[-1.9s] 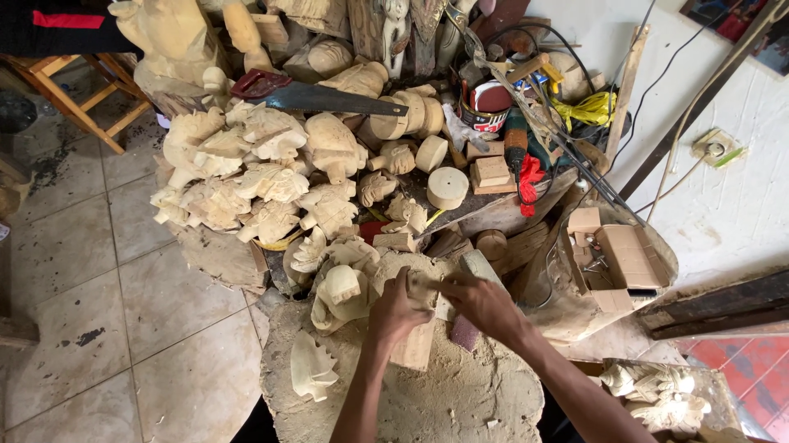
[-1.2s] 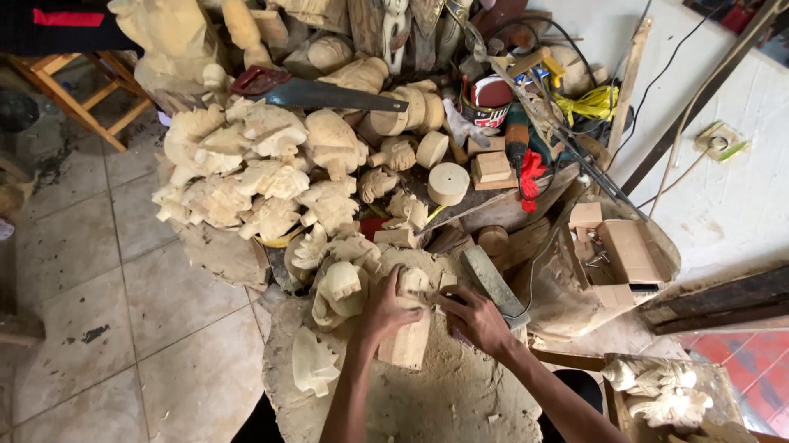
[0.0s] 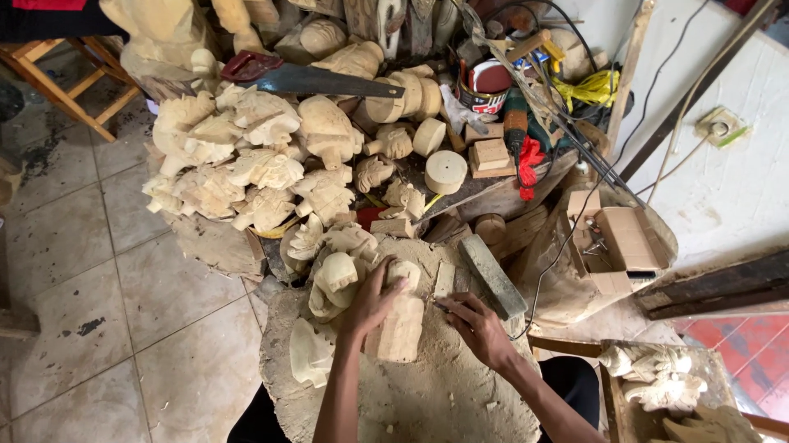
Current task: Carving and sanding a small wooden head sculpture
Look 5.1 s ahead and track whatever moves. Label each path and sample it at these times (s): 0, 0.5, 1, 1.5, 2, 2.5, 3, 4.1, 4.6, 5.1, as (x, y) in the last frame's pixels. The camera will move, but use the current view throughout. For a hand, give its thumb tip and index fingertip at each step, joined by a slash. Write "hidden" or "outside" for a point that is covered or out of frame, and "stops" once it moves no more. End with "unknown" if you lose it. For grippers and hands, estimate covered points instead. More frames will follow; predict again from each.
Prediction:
rough wooden bust carving: (399, 313) (406, 318) (400, 321) (404, 314) (427, 308) (425, 312) (421, 306) stops
left hand: (402, 279)/(391, 255) (405, 280)/(397, 264) (414, 318)/(387, 271) (422, 359)/(386, 290) (452, 353)/(411, 289) (446, 347)/(410, 287) (438, 342)/(406, 279) stops

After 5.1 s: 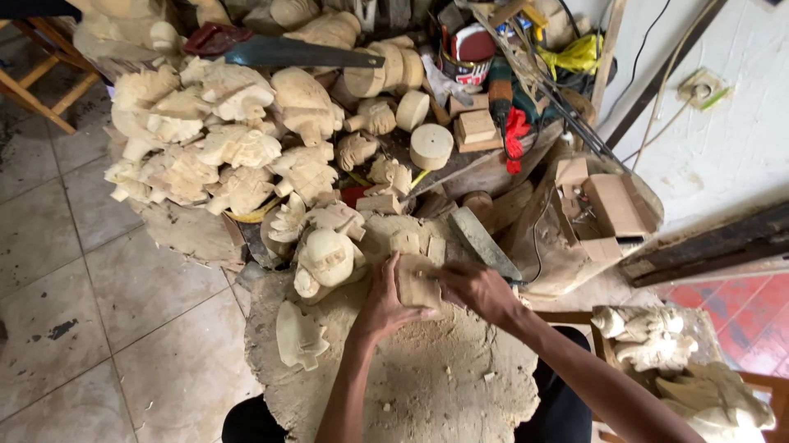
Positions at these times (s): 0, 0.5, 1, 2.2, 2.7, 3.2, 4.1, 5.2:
right hand: (445, 286)/(434, 279) (445, 284)/(435, 281) (443, 279)/(432, 279) (445, 287)/(437, 277) (447, 275)/(435, 257) (448, 272)/(437, 263) (450, 268)/(436, 259) (444, 273)/(430, 252)

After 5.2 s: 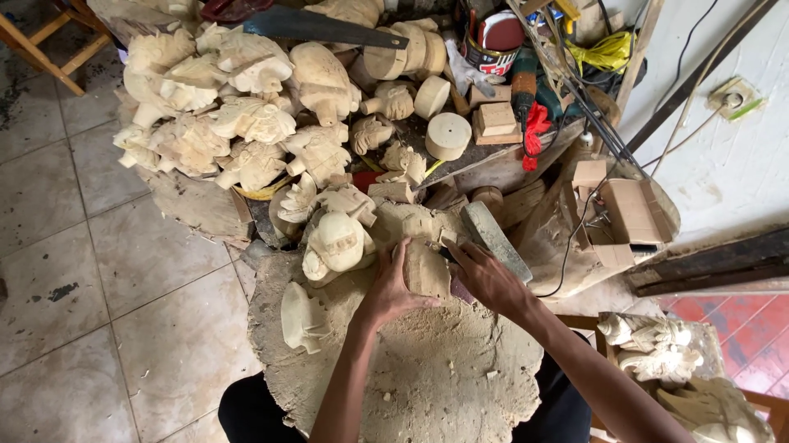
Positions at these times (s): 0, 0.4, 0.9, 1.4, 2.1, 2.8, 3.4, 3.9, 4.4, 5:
right hand: (458, 267)/(444, 245) (455, 270)/(440, 249) (457, 268)/(442, 255) (461, 270)/(447, 261) (461, 274)/(446, 261) (461, 281)/(444, 267) (462, 270)/(449, 257) (463, 272)/(451, 261) (457, 270)/(445, 262) (450, 268)/(437, 261)

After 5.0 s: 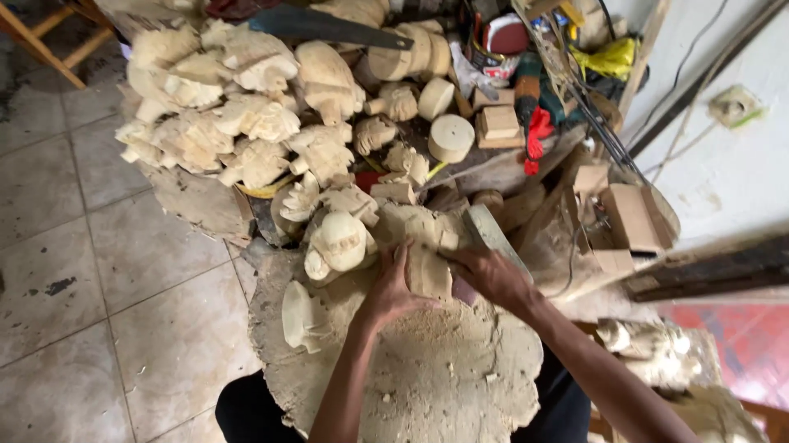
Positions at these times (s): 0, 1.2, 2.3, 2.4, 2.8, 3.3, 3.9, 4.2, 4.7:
black corded rotary carving tool: (469, 266) (459, 261) (456, 262) (454, 266) (455, 270) (458, 274) (455, 258) stops
left hand: (444, 314)/(412, 239) (449, 310)/(400, 230) (447, 310)/(403, 230) (449, 311)/(401, 230) (446, 312)/(402, 231) (449, 314)/(405, 230) (448, 310)/(401, 230) stops
right hand: (454, 271)/(440, 264) (442, 262)/(432, 257) (438, 265)/(428, 259) (439, 271)/(430, 263) (439, 273)/(426, 267) (445, 281)/(436, 269) (443, 261)/(433, 253) (434, 266)/(425, 259) (432, 264)/(424, 260)

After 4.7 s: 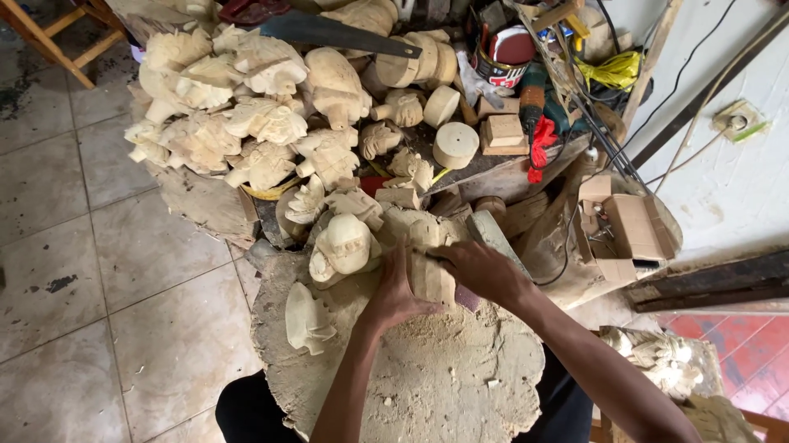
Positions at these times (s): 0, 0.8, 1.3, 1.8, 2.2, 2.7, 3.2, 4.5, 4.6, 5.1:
right hand: (437, 268)/(429, 263) (445, 257)/(435, 251) (441, 262)/(431, 257) (447, 267)/(437, 258) (446, 269)/(433, 263) (451, 267)/(436, 257) (459, 262)/(446, 256) (464, 266)/(450, 261) stops

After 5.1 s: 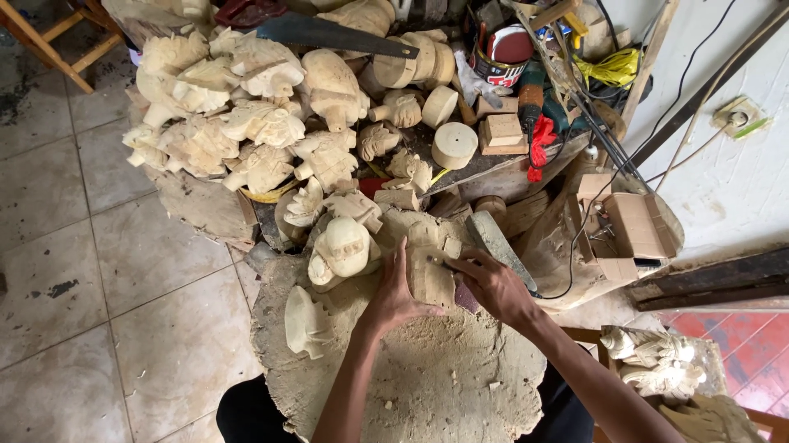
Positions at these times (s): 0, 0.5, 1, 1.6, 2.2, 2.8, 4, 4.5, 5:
rough wooden bust carving: (429, 268) (428, 268) (430, 268) (429, 269) (430, 268) (430, 267) (426, 253) (432, 252) (433, 256)
left hand: (451, 320)/(405, 236) (447, 321)/(404, 238) (450, 320)/(403, 235) (452, 321)/(405, 235) (451, 322)/(403, 236) (450, 322)/(406, 237) (442, 284)/(404, 234) (450, 280)/(417, 237) (456, 282)/(407, 236)
right hand: (462, 273)/(447, 264) (464, 270)/(450, 259) (464, 270)/(452, 262) (467, 282)/(451, 271) (467, 281)/(454, 267) (464, 283)/(454, 272) (467, 270)/(457, 256) (468, 277)/(457, 259) (471, 273)/(461, 254)

